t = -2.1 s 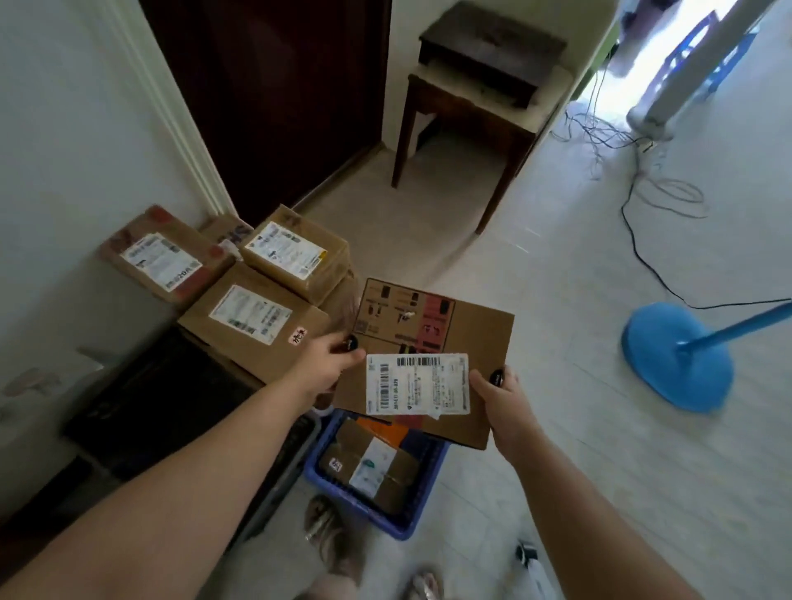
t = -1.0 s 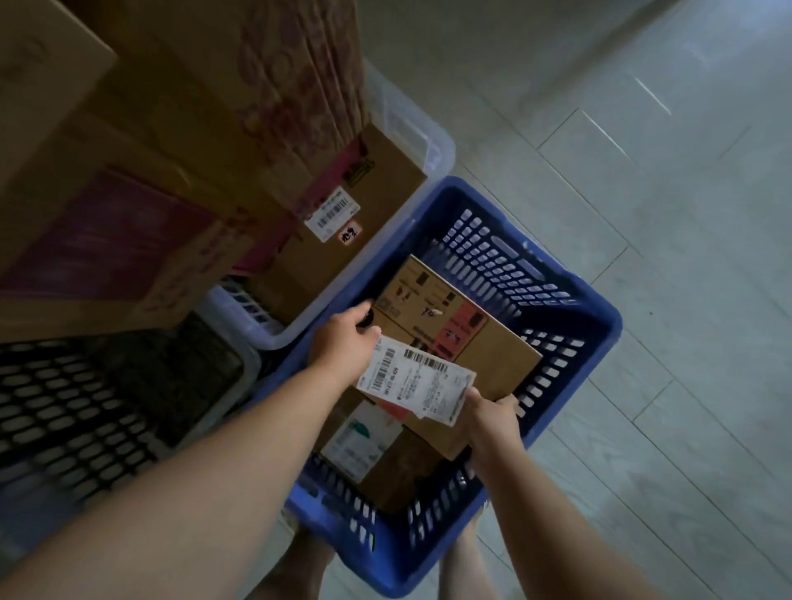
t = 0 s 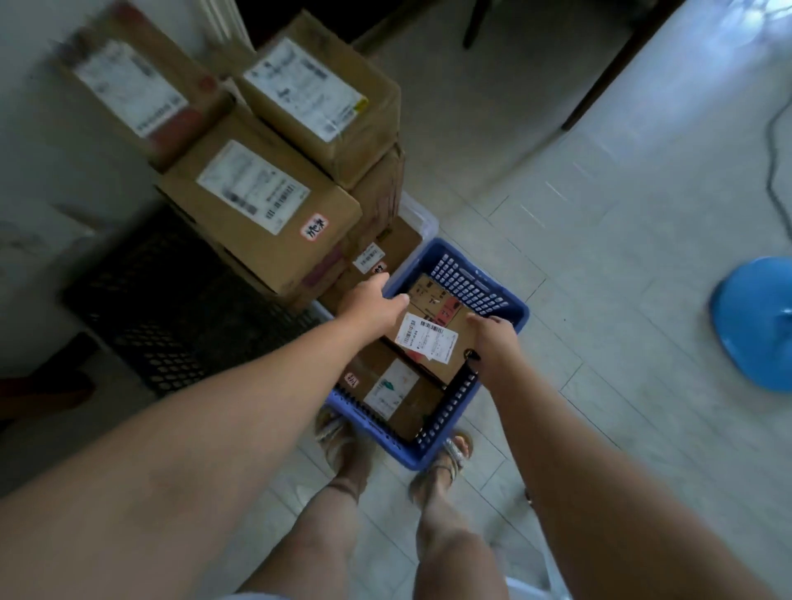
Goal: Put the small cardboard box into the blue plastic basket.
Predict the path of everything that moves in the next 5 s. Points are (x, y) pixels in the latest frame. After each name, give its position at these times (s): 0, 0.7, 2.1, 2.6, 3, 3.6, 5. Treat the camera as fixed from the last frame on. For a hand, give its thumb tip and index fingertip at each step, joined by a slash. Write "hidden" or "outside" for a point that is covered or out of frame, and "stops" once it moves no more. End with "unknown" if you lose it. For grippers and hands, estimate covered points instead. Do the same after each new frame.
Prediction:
left hand: (405, 292)/(383, 271) outside unknown
right hand: (466, 319)/(474, 322) outside/(223, 578) unknown

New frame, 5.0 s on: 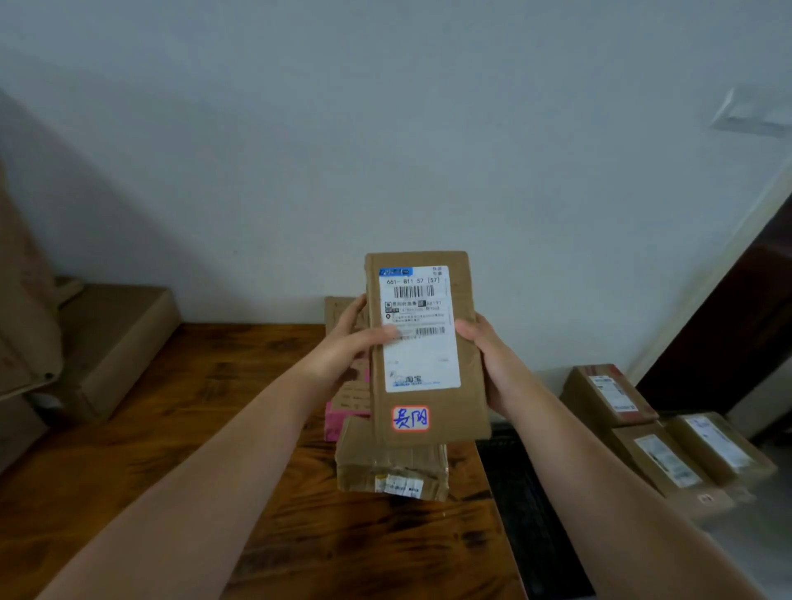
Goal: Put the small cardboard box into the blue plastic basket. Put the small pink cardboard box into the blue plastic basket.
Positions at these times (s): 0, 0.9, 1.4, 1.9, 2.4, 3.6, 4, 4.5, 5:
long brown cardboard box with blue-marked label: (424, 346) outside outside outside outside outside stops
left hand: (401, 333)/(375, 299) (747, 545)/(706, 494) outside outside outside outside (783, 591)/(737, 561) (616, 496)/(588, 470) (352, 393)/(344, 381)
right hand: (444, 328)/(443, 312) outside outside outside outside outside outside (666, 483)/(645, 462) (445, 395)/(451, 383)

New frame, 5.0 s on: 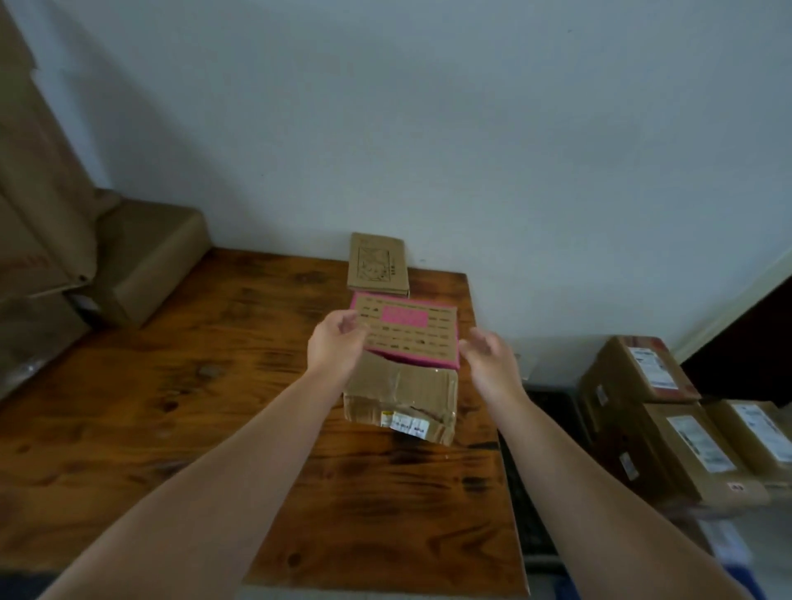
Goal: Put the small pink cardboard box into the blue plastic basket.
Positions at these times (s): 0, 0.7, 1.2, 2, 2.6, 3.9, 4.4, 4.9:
small pink cardboard box: (405, 329) (415, 325) (427, 303) (430, 325) (470, 332) outside outside outside
left hand: (362, 321)/(356, 310) (374, 314)/(358, 305) (365, 289)/(363, 286) (380, 275)/(358, 283) (409, 288)/(409, 290) outside outside (771, 585)/(759, 580)
right hand: (460, 335)/(468, 325) (463, 327)/(463, 322) (469, 298)/(477, 282) (516, 261)/(491, 298) (538, 339)/(533, 325) outside outside outside

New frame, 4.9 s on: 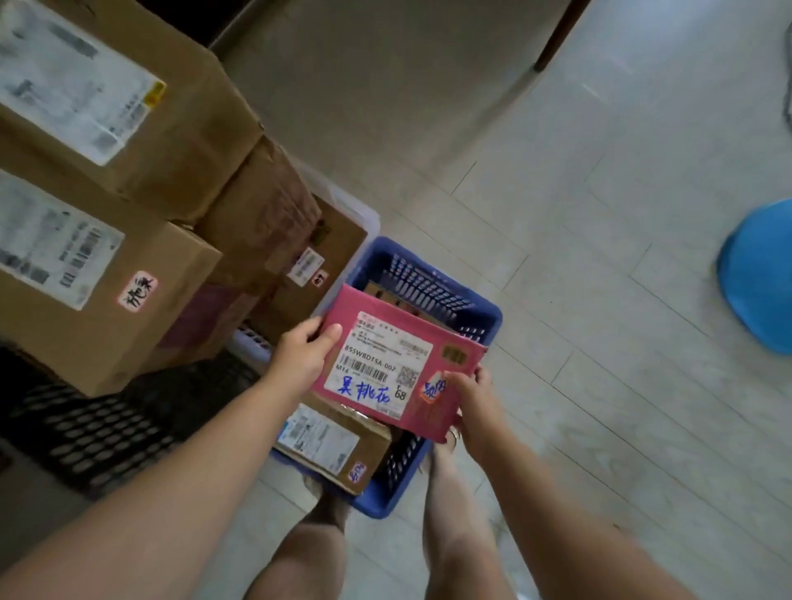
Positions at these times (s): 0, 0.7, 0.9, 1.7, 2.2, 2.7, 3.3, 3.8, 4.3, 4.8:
small pink cardboard box: (396, 364) (399, 342) (397, 340) (392, 343) (404, 318) (403, 322) (399, 318) (403, 307) (398, 319) (394, 318)
left hand: (338, 326)/(338, 314) (355, 308)/(346, 319) (340, 326)/(340, 347) (353, 338)/(370, 347) (382, 308)/(386, 317) (379, 315)/(377, 331) (379, 316)/(379, 331) (385, 328)/(388, 331) (385, 344)/(385, 354) (222, 316)/(218, 320)
right hand: (442, 379)/(451, 362) (431, 354)/(451, 349) (453, 329)/(478, 320) (417, 313)/(418, 327) (435, 297)/(431, 305) (444, 298)/(438, 306) (436, 311)/(437, 304) (438, 307)/(438, 296) (435, 313)/(444, 288) (380, 304)/(392, 270)

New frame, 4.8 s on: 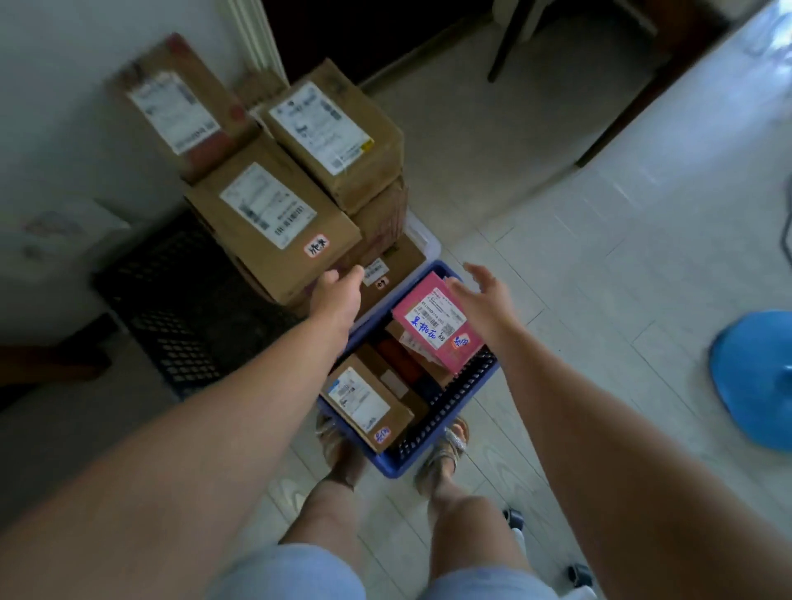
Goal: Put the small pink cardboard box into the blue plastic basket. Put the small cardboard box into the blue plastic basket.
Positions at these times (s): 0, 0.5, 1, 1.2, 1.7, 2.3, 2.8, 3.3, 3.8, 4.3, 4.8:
left hand: (357, 264)/(342, 271) (277, 264)/(253, 257) unknown
right hand: (451, 282)/(460, 263) (382, 248)/(381, 204) unknown

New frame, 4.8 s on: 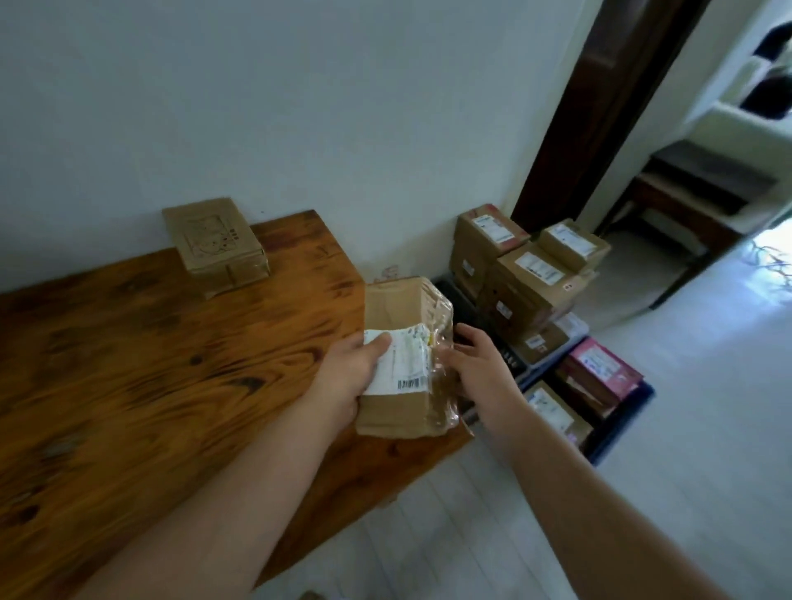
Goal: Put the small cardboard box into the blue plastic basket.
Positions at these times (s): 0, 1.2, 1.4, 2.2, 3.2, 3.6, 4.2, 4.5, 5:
small crumpled taped cardboard box: (406, 358) (654, 355) (632, 353) (583, 392) (566, 401) (563, 401) (578, 400) stops
left hand: (388, 337)/(396, 340) (647, 351)/(643, 352) (633, 356)/(628, 358) (561, 405)/(553, 388) (557, 406)/(551, 390) (552, 409)/(552, 389) (598, 377)/(589, 355) (640, 355)/(621, 328) (636, 311)/(612, 276)
right hand: (435, 342)/(450, 324) (660, 372)/(662, 341) (637, 375)/(650, 341) (588, 403)/(593, 377) (572, 406)/(573, 388) (572, 401)/(566, 382) (624, 372)/(617, 360) (658, 349)/(648, 337) (662, 295)/(649, 271)

